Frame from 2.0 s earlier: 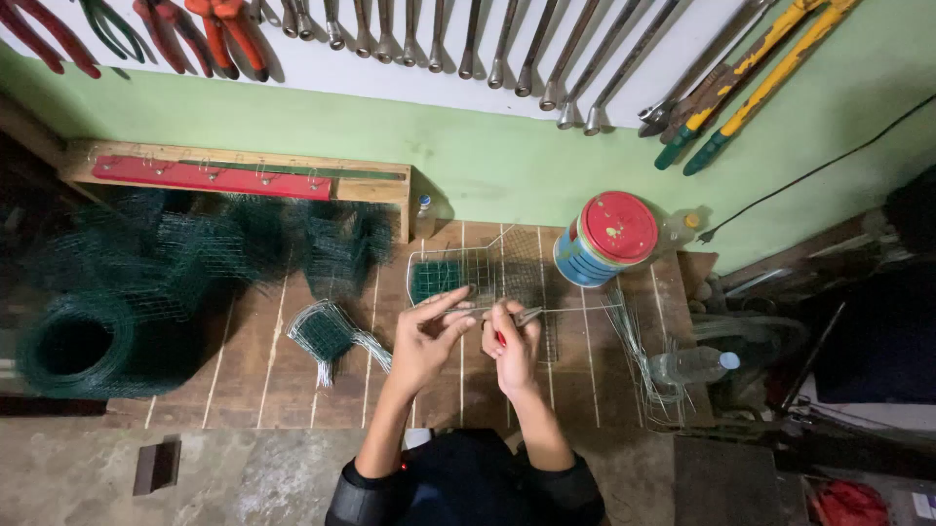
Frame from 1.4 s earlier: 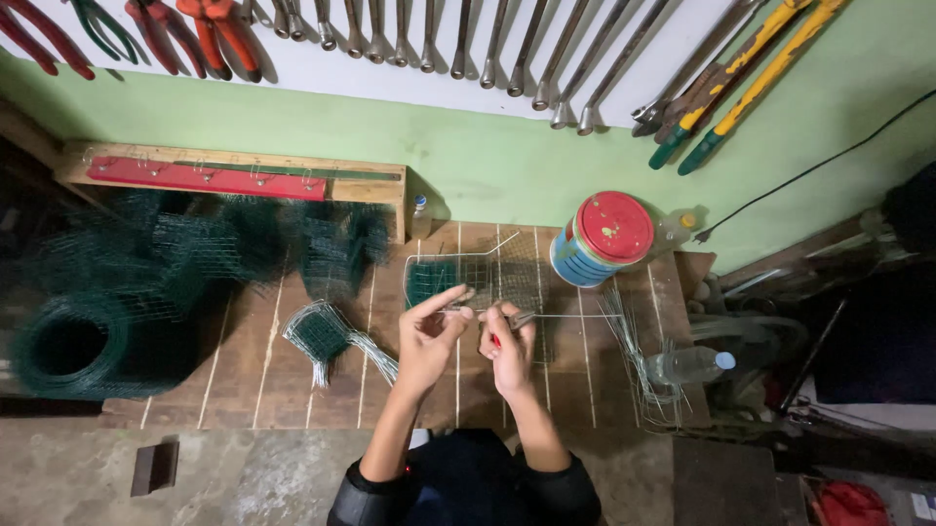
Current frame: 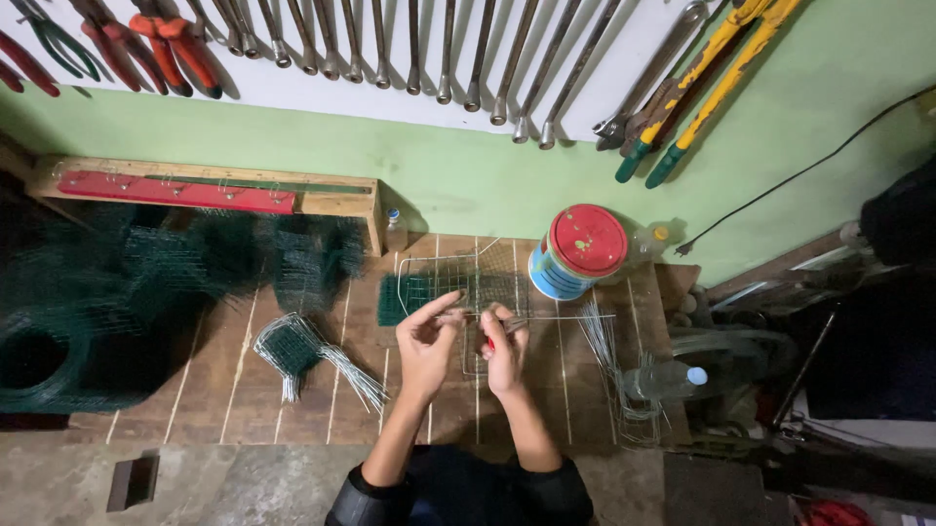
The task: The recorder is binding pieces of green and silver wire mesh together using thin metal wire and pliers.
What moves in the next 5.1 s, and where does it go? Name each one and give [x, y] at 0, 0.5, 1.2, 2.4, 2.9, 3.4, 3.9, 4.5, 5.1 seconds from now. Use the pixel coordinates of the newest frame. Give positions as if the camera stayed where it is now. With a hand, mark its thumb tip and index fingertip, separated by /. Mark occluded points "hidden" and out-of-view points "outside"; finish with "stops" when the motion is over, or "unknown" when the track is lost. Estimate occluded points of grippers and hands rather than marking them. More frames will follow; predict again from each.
red-handled needle-nose pliers: [488, 336] [482, 354] [468, 376] [359, 375] [147, 371] [86, 334] [156, 307] [134, 290] [229, 298]
bent wire frame with green mesh attached: [443, 286] [441, 291] [436, 295] [406, 308] [328, 315] [276, 333] [302, 329] [300, 330] hidden
left hand: [457, 319]/[457, 294] [460, 318]/[458, 296] [459, 322]/[451, 295] [386, 310]/[376, 284] [309, 336]/[293, 313] [285, 349]/[258, 339] [315, 354]/[275, 333] [298, 361]/[267, 333] [299, 386]/[250, 375]
right hand: [488, 314]/[487, 330] [488, 315]/[485, 326] [480, 319]/[475, 324] [457, 321]/[457, 313] [411, 327]/[399, 327] [334, 346]/[342, 347] [342, 342]/[351, 336] [345, 352]/[342, 334] [399, 360]/[389, 340]

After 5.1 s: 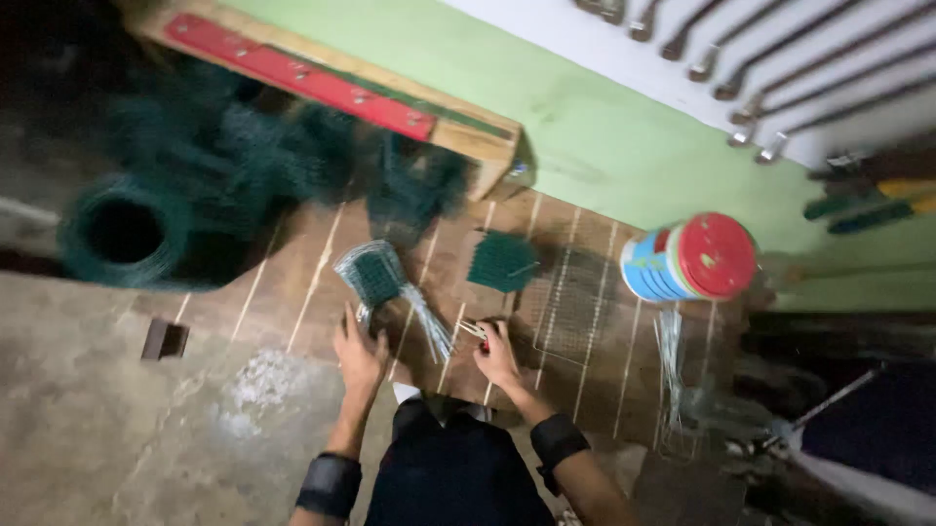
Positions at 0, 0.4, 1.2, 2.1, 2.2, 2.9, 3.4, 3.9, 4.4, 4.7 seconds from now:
red-handled needle-nose pliers: [480, 338] [486, 355] outside stops
bent silver wire frame: hidden hidden hidden [518, 373] [522, 378] [552, 399] [561, 402] [536, 362] [533, 354] [533, 349]
left hand: [383, 334]/[345, 304] [405, 369]/[382, 337] [512, 376]/[510, 344] [523, 376]/[525, 351] [525, 364]/[530, 353] [546, 387]/[551, 364] [542, 396]/[551, 357] [513, 367]/[517, 325] [513, 358]/[515, 319] [513, 357]/[512, 316]
right hand: [476, 346]/[475, 323] [464, 346]/[454, 330] [540, 383]/[545, 362] [542, 373]/[543, 365] [545, 378]/[548, 372] [566, 417]/[569, 412] [572, 423]/[577, 419] [552, 390]/[574, 358] [559, 326]/[565, 321] [587, 332]/[594, 318]

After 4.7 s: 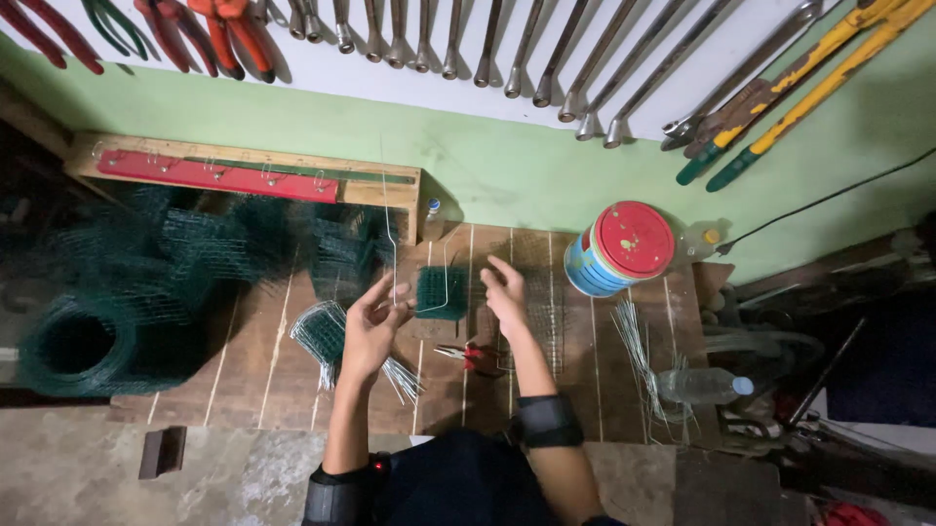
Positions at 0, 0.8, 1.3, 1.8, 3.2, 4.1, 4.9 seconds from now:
bent silver wire frame: [420, 294] [422, 291] [420, 293] [453, 295] [463, 284] [466, 290] [470, 293]
small green mesh square: hidden [457, 292] [495, 278] [465, 288] stops
left hand: [401, 305]/[393, 274] [403, 302]/[393, 271] [398, 298]/[391, 270] [427, 303]/[420, 271] [461, 308]/[417, 265] [469, 312]/[437, 265] [475, 329]/[448, 263]
right hand: [482, 272]/[487, 259] [481, 279]/[477, 273] [507, 270]/[505, 258] [498, 286]/[490, 279] [480, 304]/[491, 265] [504, 283]/[524, 255] [511, 288]/[510, 276]

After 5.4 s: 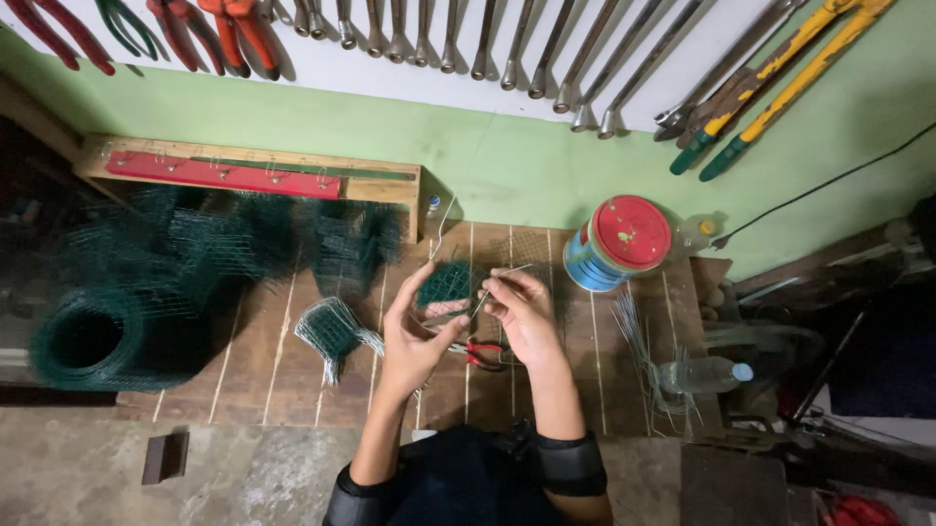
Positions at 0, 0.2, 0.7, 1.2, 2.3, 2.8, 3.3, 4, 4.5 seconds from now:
bent silver wire frame: [453, 288] [454, 289] [450, 292] [449, 296] [460, 304] [461, 302] [468, 305] [466, 302] [462, 301]
small green mesh square: [449, 289] [450, 291] [446, 293] [445, 299] [457, 307] [458, 305] [465, 308] [463, 305] [459, 303]
left hand: [464, 322]/[435, 262] [468, 321]/[436, 263] [461, 324]/[426, 264] [455, 332]/[423, 271] [460, 341]/[439, 271] [462, 342]/[439, 273] [471, 344]/[448, 276] [469, 339]/[455, 277] [468, 338]/[447, 275]
right hand: [495, 286]/[495, 274] [499, 282]/[493, 273] [501, 284]/[490, 274] [501, 297]/[504, 284] [511, 306]/[504, 297] [509, 301]/[521, 286] [514, 307]/[539, 293] [512, 300]/[524, 284] [507, 301]/[519, 281]

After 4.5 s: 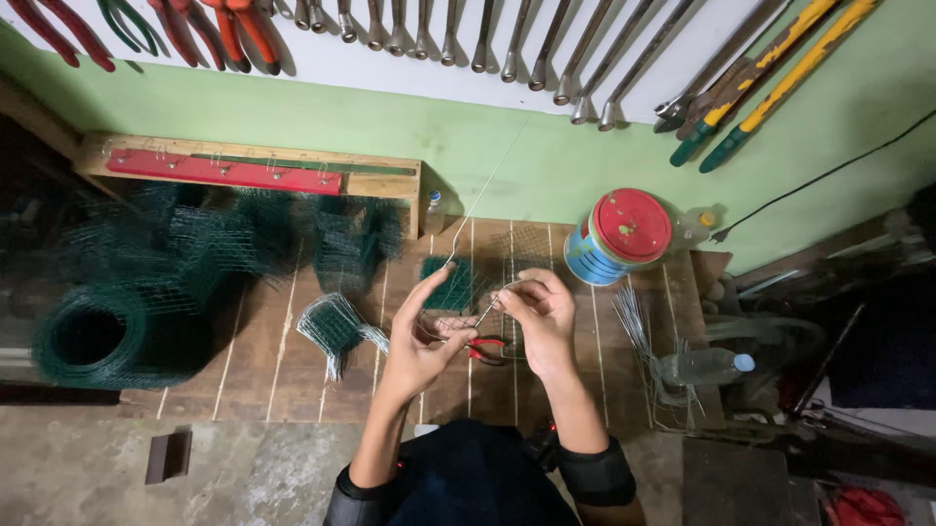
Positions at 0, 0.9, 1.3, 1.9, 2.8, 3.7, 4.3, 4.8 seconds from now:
red-handled needle-nose pliers: [480, 346] [480, 346] [480, 346] [480, 346] [480, 346] [472, 353] [493, 345] [502, 310]
bent silver wire frame: [462, 295] [459, 294] [455, 294] [463, 293] [467, 297] [445, 292] stops
small green mesh square: [459, 298] [456, 297] [452, 297] [460, 296] [464, 300] [440, 298] stops
left hand: [468, 332]/[447, 270] [459, 336]/[433, 266] [457, 337]/[434, 267] [462, 337]/[440, 264] [471, 338]/[449, 274] [450, 331]/[425, 270] [442, 333]/[415, 270] [447, 335]/[426, 276]
right hand: [507, 295]/[519, 275] [514, 296]/[504, 291] [509, 302]/[495, 288] [506, 291]/[507, 287] [512, 303]/[533, 285] [472, 367]/[463, 342] [490, 332]/[486, 341] [502, 322]/[502, 314]

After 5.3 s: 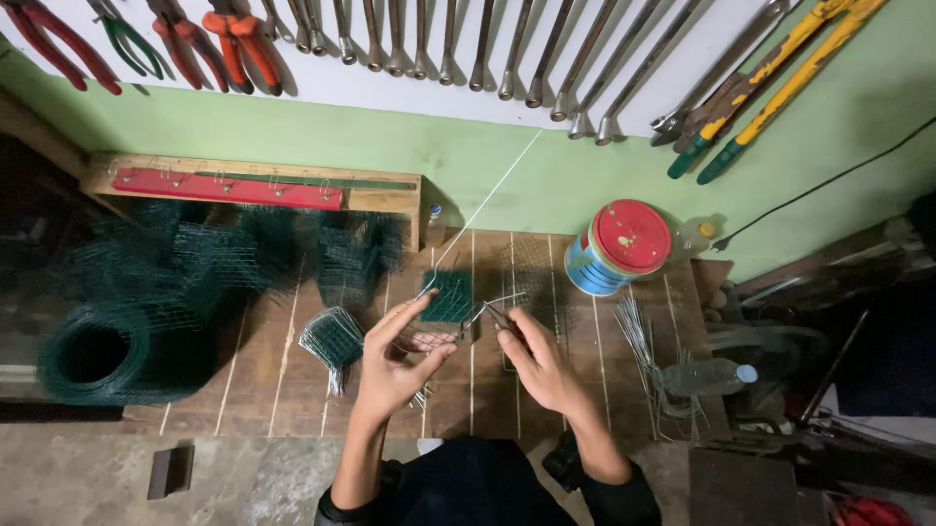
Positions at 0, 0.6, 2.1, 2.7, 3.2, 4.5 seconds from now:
left hand: [447, 349]/[430, 293] [444, 352]/[426, 289] [441, 337]/[451, 316] [439, 340]/[450, 316] [444, 338]/[430, 304] [439, 365]/[418, 291]
right hand: [505, 336]/[510, 314] [498, 340]/[505, 320] [492, 334]/[485, 328] [492, 327]/[490, 319] [500, 325]/[504, 304] [503, 336]/[496, 319]

